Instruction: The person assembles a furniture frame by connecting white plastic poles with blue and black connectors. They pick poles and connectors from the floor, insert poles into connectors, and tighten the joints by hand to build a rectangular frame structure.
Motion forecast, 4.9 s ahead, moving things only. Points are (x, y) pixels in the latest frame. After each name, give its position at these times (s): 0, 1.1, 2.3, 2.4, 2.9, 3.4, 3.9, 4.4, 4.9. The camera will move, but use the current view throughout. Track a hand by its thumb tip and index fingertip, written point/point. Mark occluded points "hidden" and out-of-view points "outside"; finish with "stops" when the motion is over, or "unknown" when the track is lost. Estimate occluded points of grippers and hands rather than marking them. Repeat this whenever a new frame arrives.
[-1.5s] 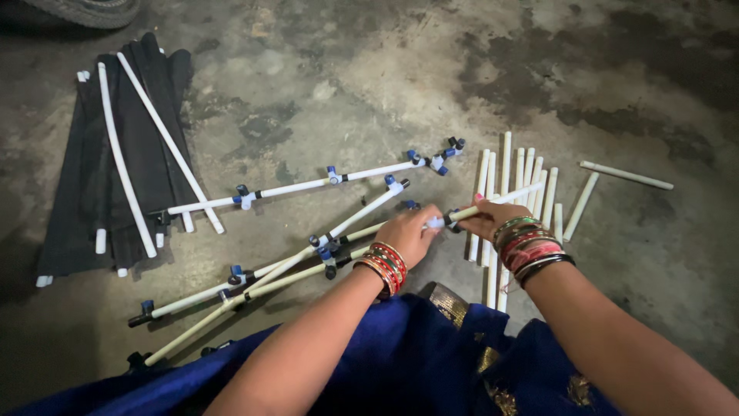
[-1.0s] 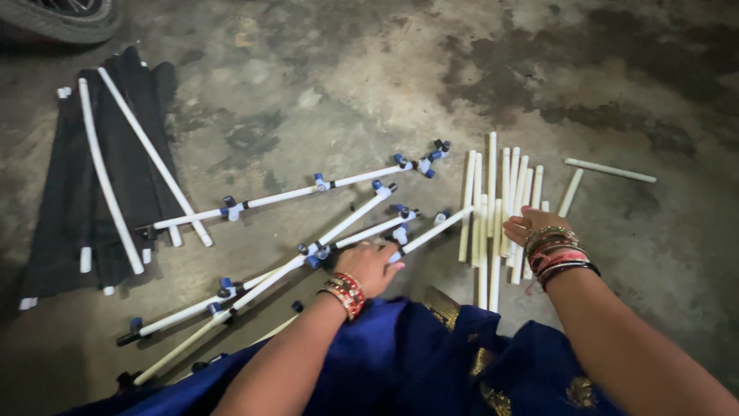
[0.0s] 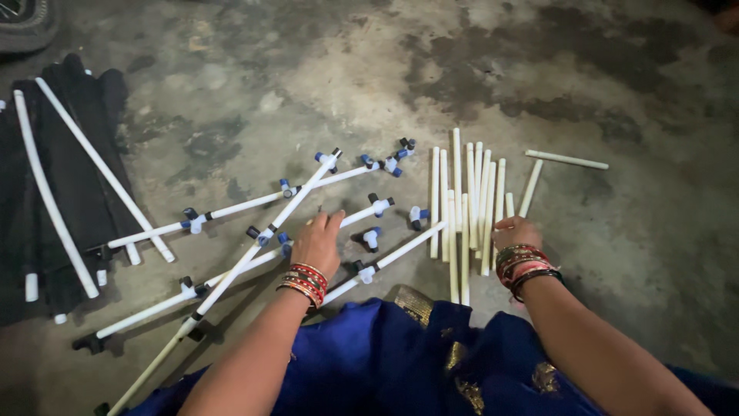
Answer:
long white pole assembly with connectors: (248, 266) (283, 255) (246, 272) (245, 272) (264, 228) stops
long white pole assembly with connectors: (237, 268) (237, 268) (237, 268) (237, 268) (237, 268) (254, 264) (281, 242) (282, 236) (275, 241)
short white plastic pole: (510, 217) (521, 216) (475, 176) (484, 176) (487, 183) (495, 182) (500, 175) (489, 177) (514, 177)
left hand: (329, 239)/(341, 214) (373, 230)/(377, 221) (386, 215)/(386, 207) (385, 215)/(385, 208) (346, 224)/(352, 218) (311, 213)/(314, 190) (348, 223)/(370, 197) (348, 222)/(367, 202) (344, 231)/(362, 211)
right hand: (494, 233)/(499, 228) (502, 237)/(511, 239) (450, 185)/(449, 183) (455, 183)/(453, 182) (464, 187)/(467, 182) (471, 185)/(472, 182) (474, 176)/(476, 174) (460, 180)/(461, 181) (487, 184)/(485, 181)

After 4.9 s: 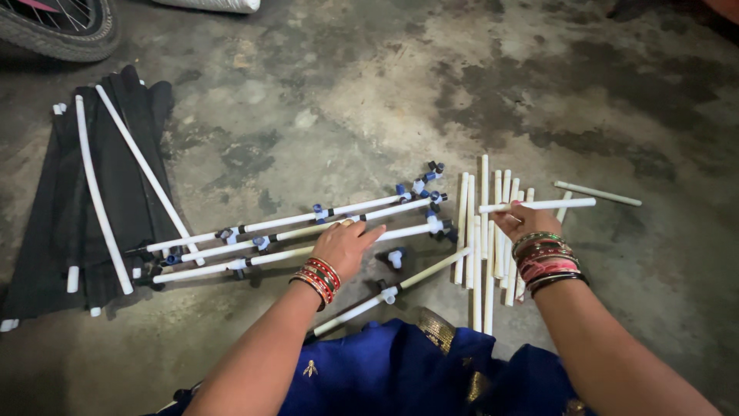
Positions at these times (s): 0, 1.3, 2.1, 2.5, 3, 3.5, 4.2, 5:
long white pole assembly with connectors: (277, 223) (292, 216) (300, 223) (302, 224) (300, 223) (302, 221) (273, 223) (276, 224)
short white plastic pole: (537, 206) (481, 218) (483, 216) (489, 219) (480, 232) (494, 228) (448, 192) (448, 192)
bunch of short white poles: (507, 196) (507, 196) (507, 196) (507, 196) (507, 196) (507, 196) (507, 196) (529, 213)
left hand: (365, 247)/(384, 229) (331, 213)/(348, 202) (334, 225)/(349, 216) (331, 227)/(347, 219) (327, 228)/(347, 224) (337, 226)/(354, 217) (326, 216)/(330, 205) (373, 240)/(377, 225)
right hand: (509, 211)/(508, 208) (474, 217)/(475, 202) (477, 217)/(472, 211) (464, 219)/(461, 214) (465, 229)/(465, 231) (459, 215)/(465, 224) (547, 266)/(543, 264) (512, 267)/(515, 258)

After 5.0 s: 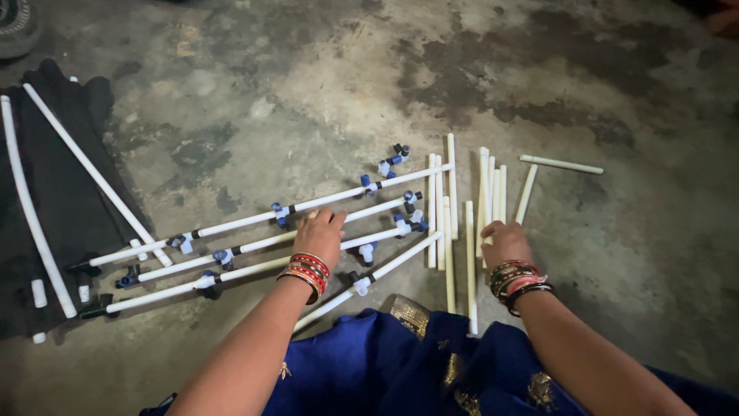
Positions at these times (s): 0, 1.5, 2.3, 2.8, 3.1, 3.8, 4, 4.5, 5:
short white plastic pole: (525, 195) (525, 203) (519, 204) (479, 196) (480, 199) (479, 206) (481, 206) (483, 202) (477, 209)
left hand: (342, 232)/(345, 216) (354, 241)/(357, 223) (348, 244)/(361, 229) (346, 239)/(363, 223) (345, 241)/(363, 223) (344, 235)/(361, 216) stops
right hand: (485, 246)/(486, 237) (521, 236)/(517, 229) (477, 210)/(478, 209) (447, 206)/(445, 204) (446, 205)/(444, 203) (445, 200)/(445, 200) (447, 201)/(447, 201) (448, 199)/(450, 198) (442, 205)/(438, 207)

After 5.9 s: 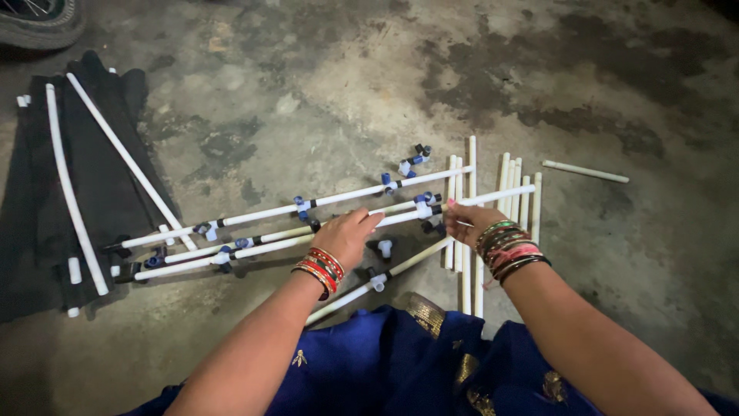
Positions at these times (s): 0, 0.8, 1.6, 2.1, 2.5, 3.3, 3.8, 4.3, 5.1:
long white pole assembly with connectors: (286, 233) (286, 233) (297, 223) (310, 209) (310, 210) (306, 216) (290, 187) (289, 197) (289, 199)
long white pole assembly with connectors: (283, 244) (275, 249) (299, 248) stops
short white plastic pole: (490, 198) (469, 218) stops
short white plastic pole: (585, 171) (585, 171) (585, 171) (589, 160) (581, 185) (582, 135) (611, 151) (593, 170) (645, 203)
left hand: (369, 232)/(382, 220) (365, 239)/(370, 232) (365, 214)/(376, 202) (372, 200)/(382, 188) (374, 202)/(385, 188) (395, 174)/(412, 148) (409, 136)/(433, 106) (402, 159)/(426, 132) (412, 174)/(438, 152)
right hand: (456, 204)/(456, 208) (515, 203)/(496, 214) (552, 199)/(567, 186) (568, 185)/(580, 167) (571, 199)/(573, 201) (553, 117)/(549, 110) (574, 124)/(563, 97) (554, 144)/(534, 115) (562, 159)/(542, 139)

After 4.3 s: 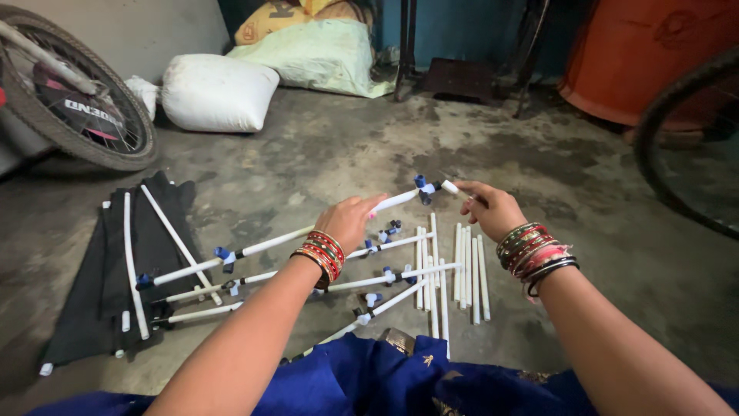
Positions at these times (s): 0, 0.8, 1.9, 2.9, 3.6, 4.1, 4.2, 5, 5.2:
long white pole assembly with connectors: (294, 235) (295, 231) (289, 227) (285, 221) (280, 247) (279, 249) (278, 262) (278, 280) (277, 281)
short white plastic pole: (468, 199) (490, 209) (509, 188) (491, 223) (451, 223) (439, 220) (434, 225) (427, 242) (422, 238)
left hand: (371, 213)/(386, 196) (376, 219)/(392, 205) (378, 215)/(395, 200) (370, 223)/(387, 215) (342, 242)/(357, 228) (334, 245)/(345, 231) (331, 254)/(343, 241) (365, 258)/(367, 226) (377, 259)/(376, 234)
right hand: (472, 202)/(457, 185) (475, 209)/(463, 199) (480, 192)/(482, 189) (458, 219)/(457, 219) (491, 213)/(488, 219) (477, 207)/(471, 217) (475, 211)/(465, 215) (459, 235)/(454, 230) (452, 232)/(461, 214)

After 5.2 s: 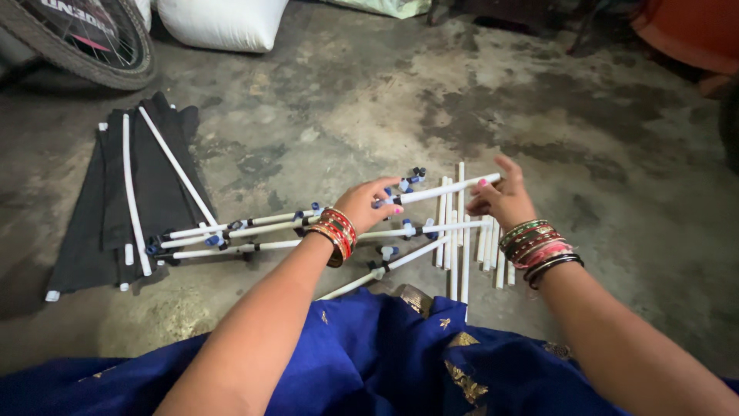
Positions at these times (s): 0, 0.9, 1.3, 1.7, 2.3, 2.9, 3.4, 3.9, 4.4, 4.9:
long white pole assembly with connectors: (289, 225) (280, 215) (281, 211) (277, 207) (282, 213) (280, 213) (280, 214) (280, 213) (279, 214) (280, 219)
short white plastic pole: (449, 188) (445, 173) (444, 164) (444, 166) (451, 172) (448, 168) (447, 170) (448, 169) (448, 169) (448, 179)
blue, white and black connector: (388, 252) (399, 248) (505, 180) (540, 150) (514, 153) (518, 151) (522, 155) (521, 158) (518, 153) (516, 159)
left hand: (397, 208)/(398, 181) (394, 190)/(392, 184) (393, 182)/(394, 172) (392, 183)/(393, 175) (400, 189)/(402, 180) (399, 186)/(399, 178) (398, 187)/(398, 178) (399, 186)/(400, 178) (399, 187)/(401, 180) (401, 195)/(403, 188)
right hand: (483, 184)/(494, 165) (401, 256)/(397, 256) (511, 189)/(519, 166) (540, 163)/(544, 137) (510, 164)/(515, 135) (527, 155)/(520, 145) (534, 149)/(517, 157) (524, 158)/(516, 162) (521, 149)/(504, 156) (515, 155)/(500, 165)

